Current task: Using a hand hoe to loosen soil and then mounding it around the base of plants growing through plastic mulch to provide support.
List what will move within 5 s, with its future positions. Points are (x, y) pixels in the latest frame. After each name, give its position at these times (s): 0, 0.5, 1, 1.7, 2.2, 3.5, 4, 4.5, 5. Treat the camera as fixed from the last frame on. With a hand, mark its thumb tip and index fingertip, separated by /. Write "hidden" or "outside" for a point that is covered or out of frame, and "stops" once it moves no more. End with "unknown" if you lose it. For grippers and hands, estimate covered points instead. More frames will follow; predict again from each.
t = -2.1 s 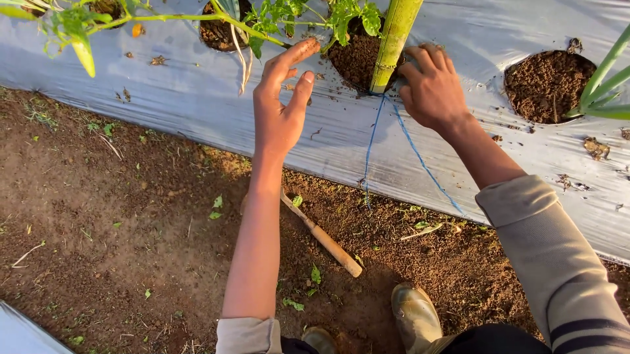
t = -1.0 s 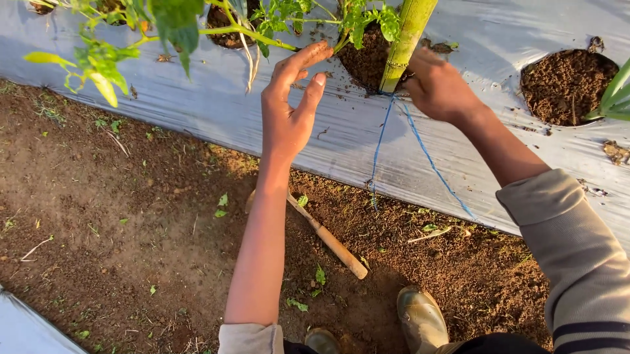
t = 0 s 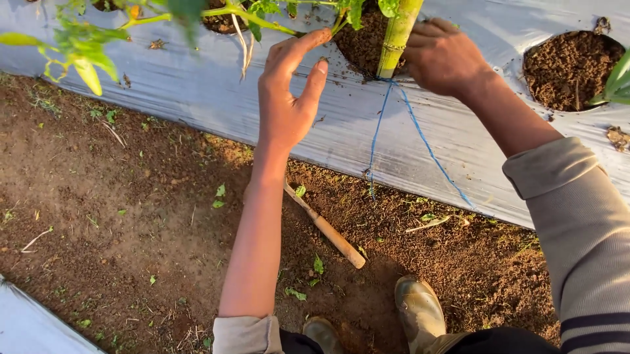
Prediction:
curved hand hoe with wooden handle: (301, 203) (301, 203) (301, 203) (300, 201) (283, 205) (240, 201) (245, 208) (245, 213) (240, 209)
left hand: (324, 63)/(324, 33) (327, 86)/(335, 57) (285, 150)/(292, 129) (247, 235)/(249, 226) (247, 246)/(239, 237) (247, 252)/(245, 245) stops
right hand: (408, 61)/(403, 57) (419, 82)/(414, 74) (333, 189)/(331, 175) (293, 230)/(307, 213) (276, 226)/(280, 219) (231, 225)/(231, 220) (238, 230)/(236, 224) (237, 233)/(236, 227) (231, 231)/(230, 224)

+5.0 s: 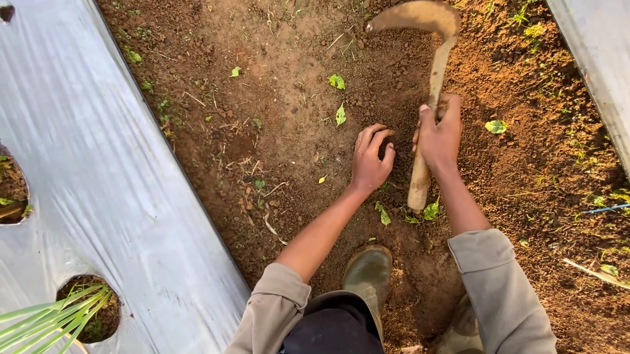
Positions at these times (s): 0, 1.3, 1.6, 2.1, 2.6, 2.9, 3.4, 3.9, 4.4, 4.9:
curved hand hoe with wooden handle: (436, 87) (483, 96) (449, 124) (493, 126) (515, 199) (518, 167) (486, 158) (463, 159) (482, 123) (496, 121)
left hand: (388, 141)/(392, 132) (384, 133)/(386, 116) (383, 130)/(381, 110) (381, 129)/(378, 109) (383, 129)/(379, 111) (381, 127)/(377, 111) (377, 124)/(374, 109) stops
right hand: (425, 108)/(428, 99) (456, 129)/(459, 117) (434, 149)/(436, 139) (480, 153)/(481, 144) (516, 220)/(513, 218) (508, 185)/(508, 184) (481, 178)/(478, 172) (444, 177)/(446, 169) (458, 146)/(462, 138) (470, 145)/(476, 135)

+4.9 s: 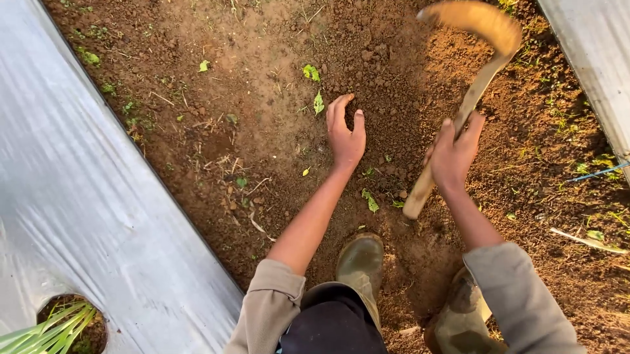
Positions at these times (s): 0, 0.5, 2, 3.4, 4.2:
curved hand hoe with wooden handle: (472, 95) (458, 109) (448, 63) (439, 83) (441, 113)
right hand: (449, 123)/(455, 112) (440, 135)/(445, 125) (436, 86)/(438, 76) (429, 105)/(430, 97) (432, 136)/(433, 127)

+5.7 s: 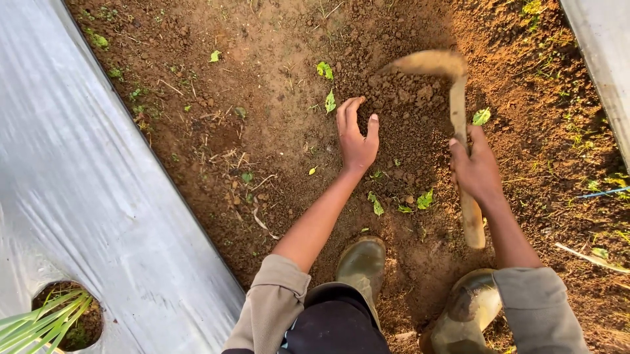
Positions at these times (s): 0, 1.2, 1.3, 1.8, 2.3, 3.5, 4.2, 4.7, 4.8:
curved hand hoe with wooden handle: (459, 125) (435, 86) (447, 101) (465, 82) (485, 121) (441, 117) (464, 118) (430, 149) (452, 137)
right hand: (455, 142)/(455, 135) (432, 106)/(433, 102) (443, 120)/(444, 115) (458, 103)/(459, 95) (480, 140)/(479, 135) (430, 136)/(430, 132) (443, 142)/(444, 134) (417, 172)/(417, 163) (435, 163)/(436, 154)

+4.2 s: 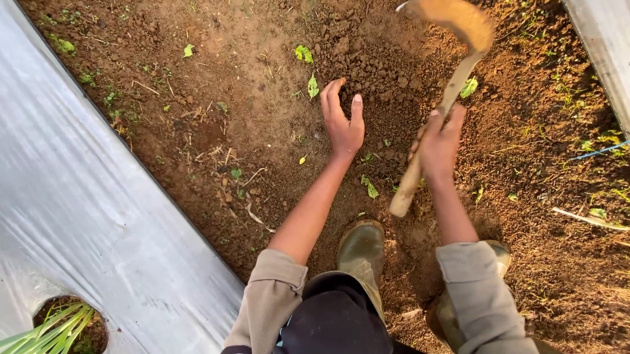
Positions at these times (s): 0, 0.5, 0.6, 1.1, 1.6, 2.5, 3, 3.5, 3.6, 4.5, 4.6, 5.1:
curved hand hoe with wooden handle: (453, 90) (420, 126) (442, 111) (474, 102) (443, 111) (505, 83) (482, 113) (467, 95) (461, 111) (463, 106) (479, 85) (438, 118)
left hand: (356, 96)/(347, 80) (354, 94)/(345, 77) (359, 88)/(348, 69) (383, 50)/(364, 27) (389, 63)/(373, 39) (379, 65)/(366, 43) (376, 68)/(365, 46) stops
right hand: (433, 118)/(434, 109) (409, 151)/(408, 142) (427, 140)/(427, 130) (456, 128)/(459, 124) (429, 133)/(428, 131) (476, 113)/(483, 100) (459, 143)/(463, 133) (447, 121)/(450, 115) (444, 135)/(445, 128) (447, 133)/(446, 126) (457, 117)/(457, 110) (427, 142)/(425, 136)

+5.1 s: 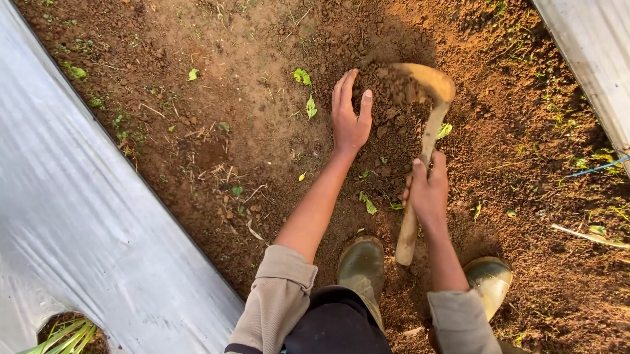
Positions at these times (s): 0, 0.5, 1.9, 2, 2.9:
curved hand hoe with wooden handle: (429, 140) (481, 135) stops
left hand: (367, 93)/(357, 73) (360, 56)/(350, 38) (394, 102)/(397, 98) (367, 95)/(369, 90) (365, 71)/(357, 59)
right hand: (419, 163)/(418, 156) (456, 163)/(460, 161) (432, 117)/(429, 115) (432, 122)/(429, 120) (419, 89)/(428, 69)

